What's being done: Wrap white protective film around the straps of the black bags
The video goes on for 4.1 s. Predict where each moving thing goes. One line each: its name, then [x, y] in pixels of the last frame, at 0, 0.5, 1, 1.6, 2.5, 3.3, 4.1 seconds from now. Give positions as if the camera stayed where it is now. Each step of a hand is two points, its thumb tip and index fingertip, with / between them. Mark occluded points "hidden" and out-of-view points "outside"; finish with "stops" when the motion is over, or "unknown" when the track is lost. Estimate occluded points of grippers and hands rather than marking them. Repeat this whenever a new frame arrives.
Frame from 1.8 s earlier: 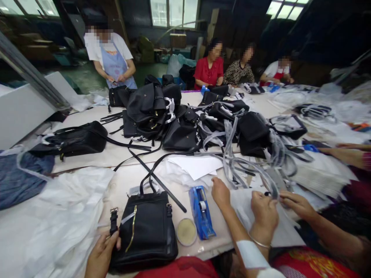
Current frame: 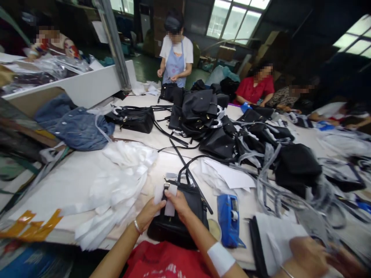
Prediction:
white protective film piece: [168, 198] [169, 199] [167, 198] [168, 199] [166, 195] [167, 194] [179, 193]
left hand: [166, 199]/[170, 192] [167, 197]/[168, 188] [165, 194]/[168, 186] [166, 195]/[169, 188] [167, 194]/[171, 189] [168, 195]/[169, 191] [173, 204]/[180, 194]
right hand: [167, 191]/[164, 190] [169, 192]/[169, 187] [169, 188]/[167, 185] [171, 186]/[171, 190] [172, 193]/[170, 190] [173, 187]/[175, 191] [182, 189]/[180, 195]

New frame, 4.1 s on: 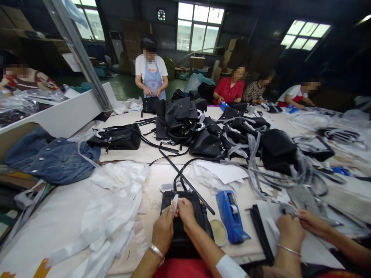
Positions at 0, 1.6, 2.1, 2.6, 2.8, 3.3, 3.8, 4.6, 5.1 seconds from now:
white protective film piece: [175, 203] hidden hidden [179, 215] [177, 215] [179, 209] [176, 213] [175, 216] [169, 214]
right hand: [177, 198]/[177, 204] [247, 236]/[250, 240] [256, 248]/[255, 247] [252, 249]/[252, 257] [243, 245]/[241, 248] [189, 208]/[186, 209] [186, 205]/[188, 199] [181, 202]/[180, 202] [171, 216]/[173, 211]

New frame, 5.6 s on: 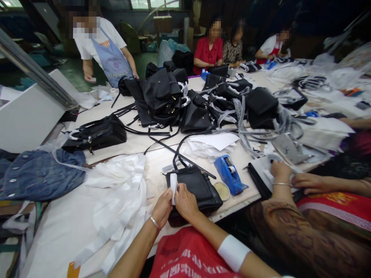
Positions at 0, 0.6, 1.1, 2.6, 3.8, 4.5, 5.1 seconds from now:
strip of clear tape: hidden hidden hidden hidden [248, 189] [210, 188] [179, 185]
left hand: [175, 190]/[179, 187] [177, 193]/[180, 192] [179, 191]/[182, 190] [188, 191]/[186, 193] [189, 189]/[187, 192] [183, 188]/[182, 188] [182, 191]/[183, 188]
right hand: [176, 191]/[177, 188] [177, 197]/[176, 192] [177, 197]/[177, 192] [231, 178]/[228, 179] [250, 191]/[250, 195] [215, 187]/[211, 188] [183, 187]/[180, 190]

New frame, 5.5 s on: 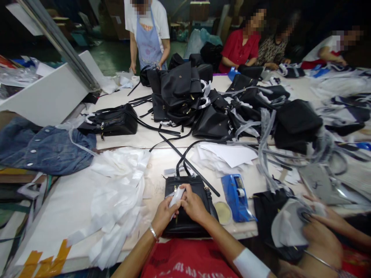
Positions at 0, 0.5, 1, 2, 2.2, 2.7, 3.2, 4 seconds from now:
black handbag with gold zipper: [189, 207] [188, 205] [189, 203] [194, 207] [193, 205] [192, 196] [190, 201] [190, 213]
white protective film piece: [177, 198] [169, 204] [170, 201] stops
white protective film piece: hidden hidden hidden hidden hidden [197, 151] [200, 162] [211, 196]
left hand: [180, 202]/[180, 201] [174, 196]/[178, 201] [174, 192]/[176, 200] [207, 199]/[202, 201] [208, 198]/[201, 201] [206, 193]/[198, 199] [206, 192]/[200, 198] [205, 209]/[207, 202]
right hand: [182, 202]/[180, 189] [175, 198]/[175, 184] [208, 176]/[207, 174] [225, 177]/[226, 178] [217, 170]/[217, 168] [197, 159]/[196, 157] [202, 164]/[201, 166] [221, 194]/[215, 193]

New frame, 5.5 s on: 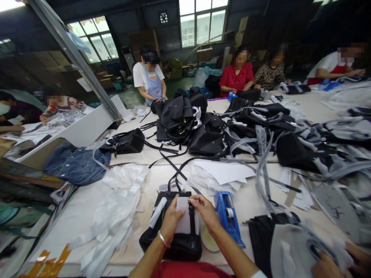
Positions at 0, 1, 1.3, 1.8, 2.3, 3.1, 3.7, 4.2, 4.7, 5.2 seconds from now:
white protective film piece: [187, 215] [192, 214] [194, 214] [198, 212] [195, 213] [195, 214] [198, 213] [195, 214] [197, 213] [192, 207]
left hand: [185, 210]/[180, 195] [192, 208]/[194, 197] [195, 208]/[197, 197] [201, 206]/[200, 199] [199, 205]/[201, 202] [200, 208]/[201, 207] [202, 212]/[201, 210] [196, 209]/[201, 208] [199, 211]/[202, 205] [193, 207]/[194, 203]
right hand: [193, 200]/[191, 199] [197, 198]/[197, 195] [199, 199]/[200, 195] [201, 199]/[202, 194] [201, 203]/[196, 203] [199, 202]/[197, 205] [198, 205]/[198, 204] [200, 203]/[193, 200] [200, 202]/[197, 201] [197, 210]/[199, 197]

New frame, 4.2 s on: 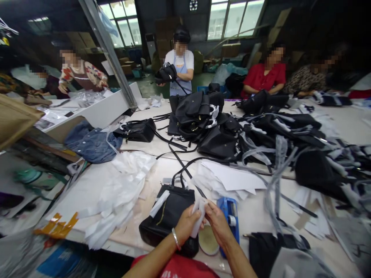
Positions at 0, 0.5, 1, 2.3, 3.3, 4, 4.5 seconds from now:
black handbag with gold zipper: [170, 220] [170, 218] [170, 218] [169, 219] [170, 217] [171, 218] [176, 225]
white protective film piece: [198, 215] [200, 215] [195, 207] [195, 209] [200, 209] [207, 214] [201, 228]
left hand: [200, 211]/[205, 210] [203, 214]/[206, 208] [198, 207]/[198, 203] [198, 207]/[200, 207] [202, 207]/[203, 208] [202, 221]/[208, 209] [211, 222]/[212, 224]
right hand: [206, 205]/[198, 201] [205, 204]/[202, 202] [200, 211]/[203, 199] [203, 206]/[200, 207] [207, 205]/[206, 210] [210, 208]/[211, 213] [214, 217]/[214, 218]

